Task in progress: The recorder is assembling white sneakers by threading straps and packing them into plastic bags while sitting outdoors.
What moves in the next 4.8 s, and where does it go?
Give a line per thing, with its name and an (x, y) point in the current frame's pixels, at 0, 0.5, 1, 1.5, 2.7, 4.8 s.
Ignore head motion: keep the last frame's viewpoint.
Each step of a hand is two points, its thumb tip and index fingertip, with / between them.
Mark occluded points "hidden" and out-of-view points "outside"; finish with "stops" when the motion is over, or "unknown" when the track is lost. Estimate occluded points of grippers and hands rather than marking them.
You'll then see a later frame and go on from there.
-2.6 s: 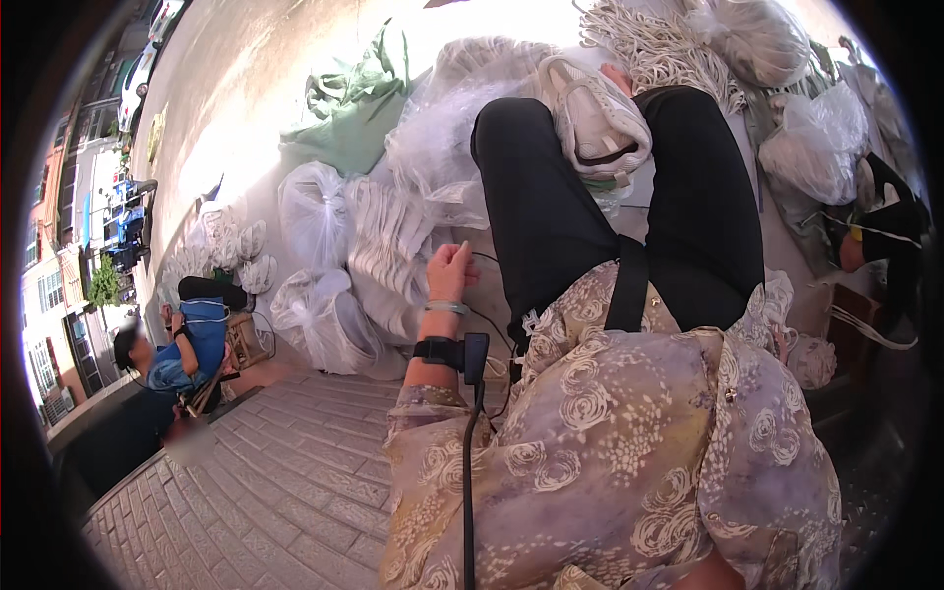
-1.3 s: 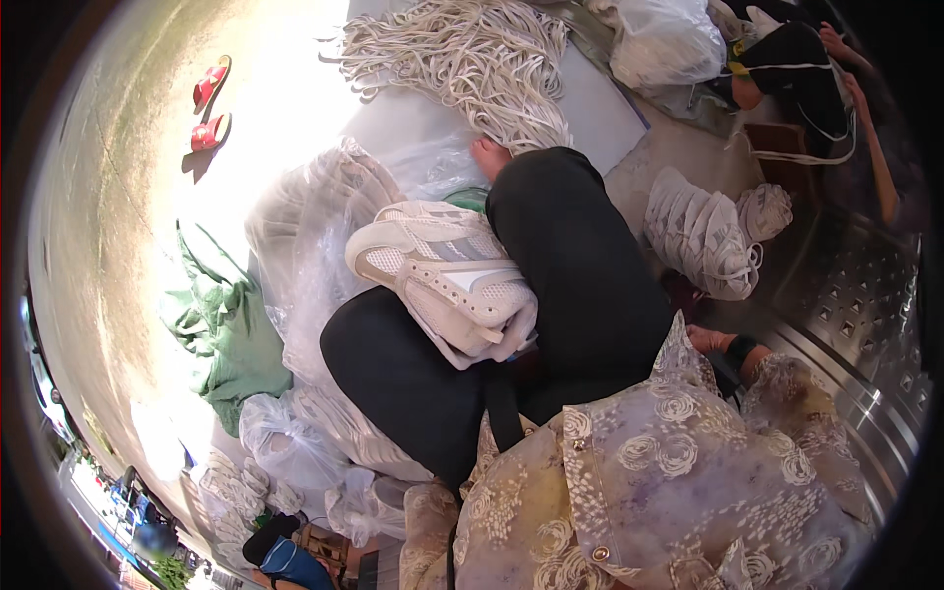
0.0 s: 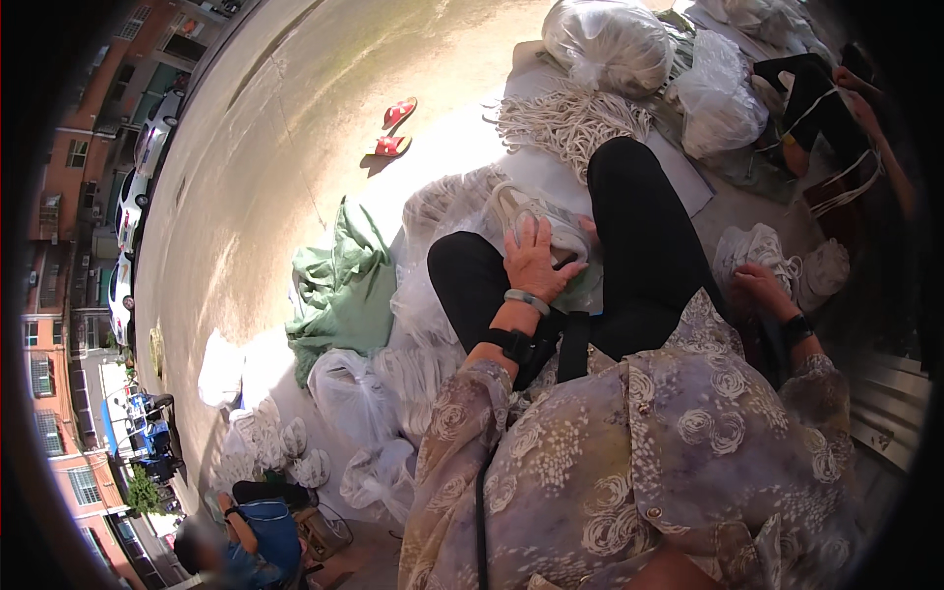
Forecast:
stack of white sneaker uppers: (534, 229) (547, 228) (538, 225) (549, 232) (545, 234) (568, 250)
large clear plastic bag of shoe uppers: (440, 229) (440, 229) (440, 229) (440, 229) (440, 229) (374, 224)
left hand: (581, 265)/(542, 219) (577, 273)/(535, 225) (557, 279)/(527, 249) (558, 289)/(536, 249) (550, 268)/(529, 239) (376, 262)/(383, 264)
right hand: (737, 275)/(733, 277) (626, 206)/(618, 194) (587, 258)/(561, 216) (599, 252)/(574, 211) (584, 250)/(568, 217) (623, 268)/(599, 226)

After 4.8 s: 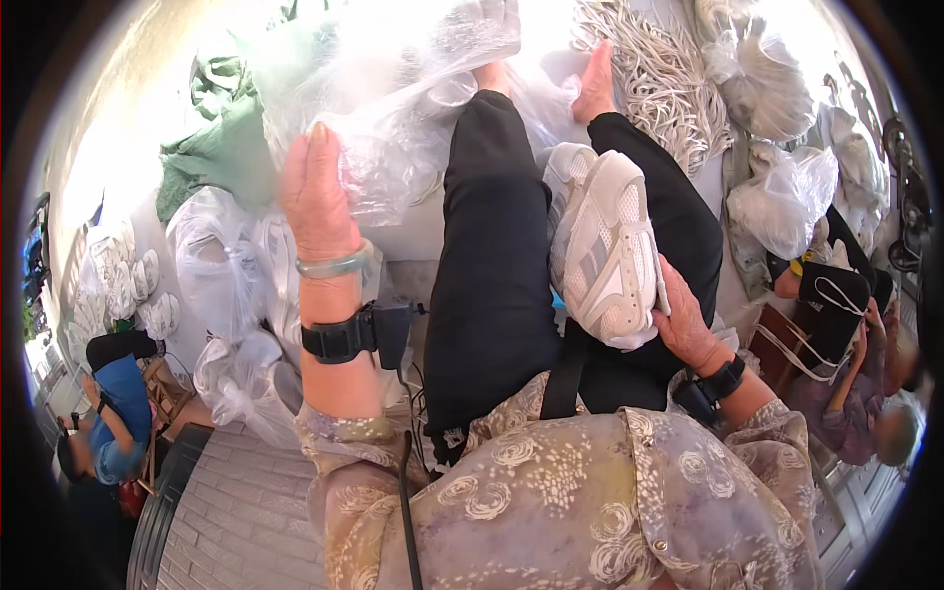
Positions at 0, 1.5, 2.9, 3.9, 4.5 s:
large clear plastic bag of shoe uppers: (398, 96) (304, 215) (424, 117) (454, 87) (404, 133)
left hand: (326, 126)/(338, 134) (615, 322)/(614, 318) (421, 149)/(425, 141) (412, 124)/(413, 113) (345, 234)/(339, 230)
right hand: (649, 312)/(659, 255) (545, 222)/(534, 179) (650, 83)/(615, 57) (718, 71)/(658, 18) (663, 85)/(620, 50)

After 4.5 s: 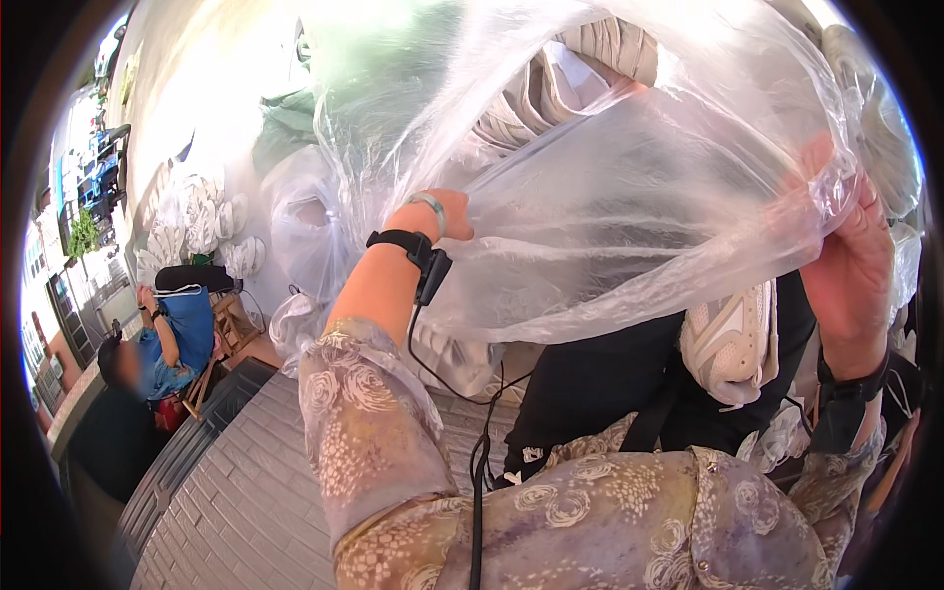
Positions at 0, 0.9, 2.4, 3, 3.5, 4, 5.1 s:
white sneaker uppers with gray stripes: hidden hidden hidden (549, 94) (388, 149) (636, 513) (707, 424)
large clear plastic bag of shoe uppers: (590, 170) (611, 172) (605, 156) (610, 135) (598, 89) (473, 54) (473, 54)
left hand: (463, 222)/(456, 216) (468, 206)/(441, 171) (532, 114)/(523, 101) (509, 115)/(501, 108) (296, 281)/(280, 273) (544, 533)/(544, 537) (671, 413)/(672, 344)
right hand: (839, 197)/(804, 135) (845, 223)/(810, 147) (840, 210)/(807, 143) (837, 180)/(802, 127) (825, 227)/(812, 214) (658, 563)/(634, 522) (745, 455)/(728, 422)

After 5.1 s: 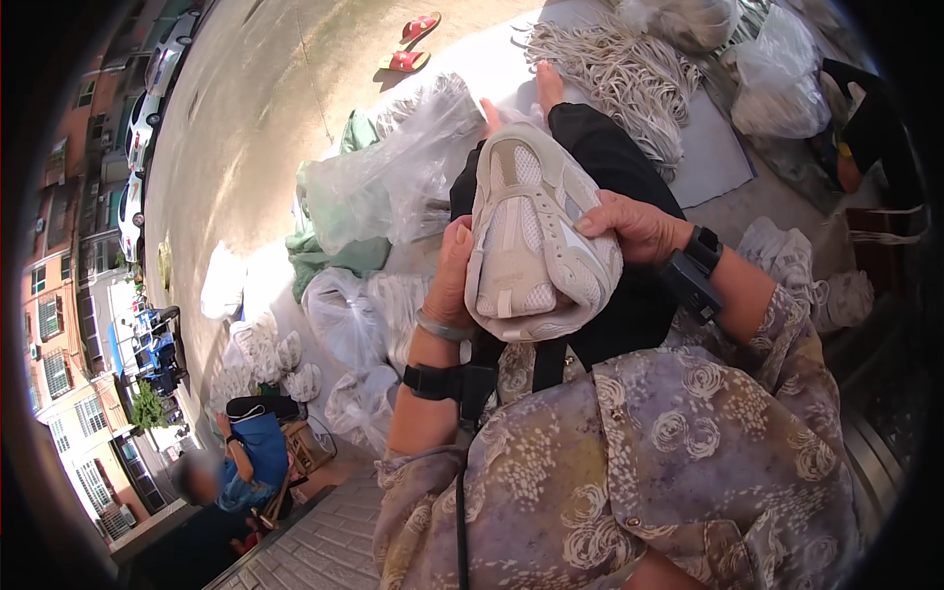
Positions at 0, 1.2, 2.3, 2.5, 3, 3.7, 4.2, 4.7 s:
white sneaker uppers with gray stripes: (537, 236) (548, 188) (540, 183) (534, 188) (547, 188) (551, 179) (534, 182) (534, 182)
white flat shoelace: hidden hidden hidden hidden hidden (660, 131) (622, 173) (638, 65)
left hand: (460, 224)/(489, 215) (501, 162)/(500, 192) (528, 214)/(503, 186) (522, 219)/(496, 188) (523, 234)/(495, 193) (535, 234)/(501, 189) (609, 208)/(615, 157) (482, 202)/(491, 204)
right hand: (582, 228)/(546, 221) (578, 141)/(564, 145) (540, 213)/(543, 176) (539, 207)/(541, 179) (675, 153)/(672, 155) (664, 124)/(663, 128) (656, 169)/(655, 168) unknown

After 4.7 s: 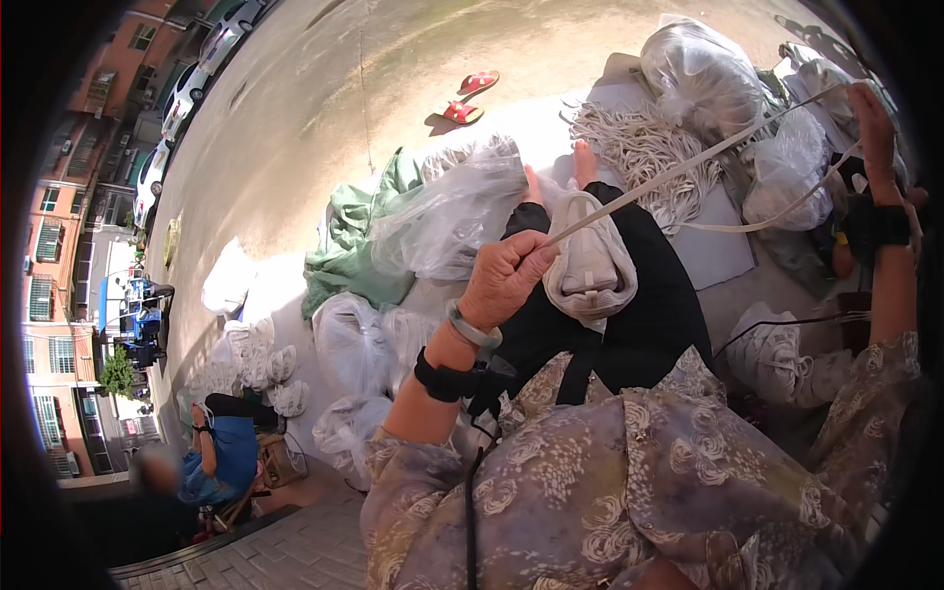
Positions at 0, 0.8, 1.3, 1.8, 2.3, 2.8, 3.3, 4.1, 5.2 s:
white flat shoelace: (693, 162) (614, 210) (604, 202) (584, 205) (589, 208) (586, 209) (587, 214) (587, 223) (585, 222)
left hand: (560, 253)/(563, 257) (564, 241)/(562, 241) (587, 226)/(585, 230) (590, 230)/(581, 227) (579, 239)/(574, 234) (581, 247)/(569, 237) (583, 250)/(569, 235) (582, 260)/(574, 235) (581, 263)/(575, 234)
right hand: (836, 106)/(838, 109) (661, 209)/(665, 214) (623, 208)/(620, 197) (592, 223)/(591, 224) (607, 226)/(607, 225) (610, 224)/(612, 228) (610, 226)/(615, 228) (608, 245)/(614, 251) (602, 251)/(609, 258)

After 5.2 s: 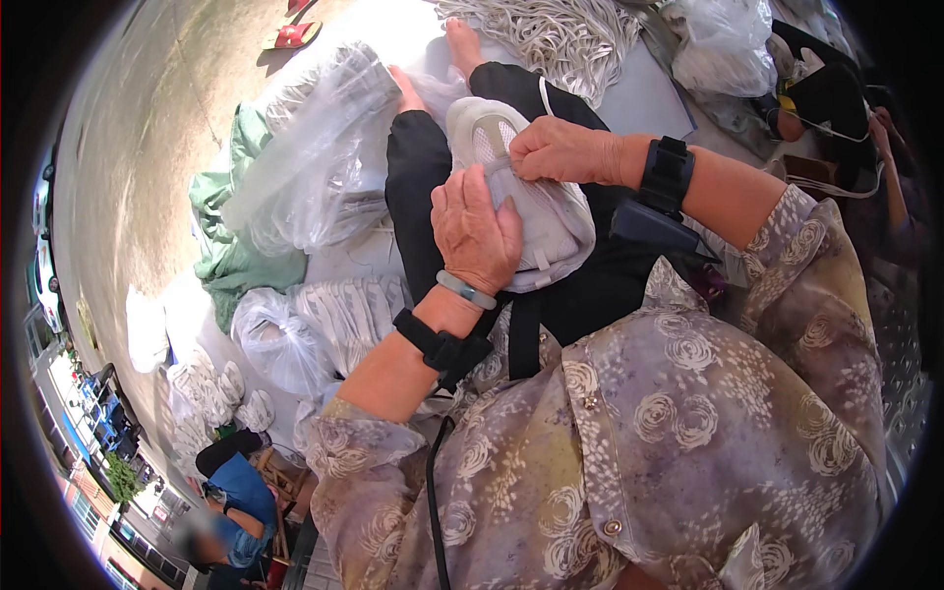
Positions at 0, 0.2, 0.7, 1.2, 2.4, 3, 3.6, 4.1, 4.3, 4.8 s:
white flat shoelace: (501, 161) (501, 162) (504, 156) (511, 159) (499, 156) (514, 138) (498, 103) (488, 165) (509, 165) (506, 173)
left hand: (503, 203)/(483, 166) (504, 202)/(482, 164) (495, 190)/(470, 188) (506, 202)/(478, 191) (495, 172)/(487, 158) (484, 162)/(475, 162) (344, 259)/(347, 242) (463, 197)/(464, 200) (461, 174)/(458, 176) (458, 230)/(456, 235)
right hand: (526, 175)/(537, 181) (521, 172)/(529, 170) (534, 148)/(535, 148) (536, 154)/(537, 150) (517, 156)/(513, 155) (531, 153)/(525, 134) (543, 268)/(529, 174) (549, 214)/(537, 173) (587, 175)/(576, 155) (558, 227)/(567, 166)

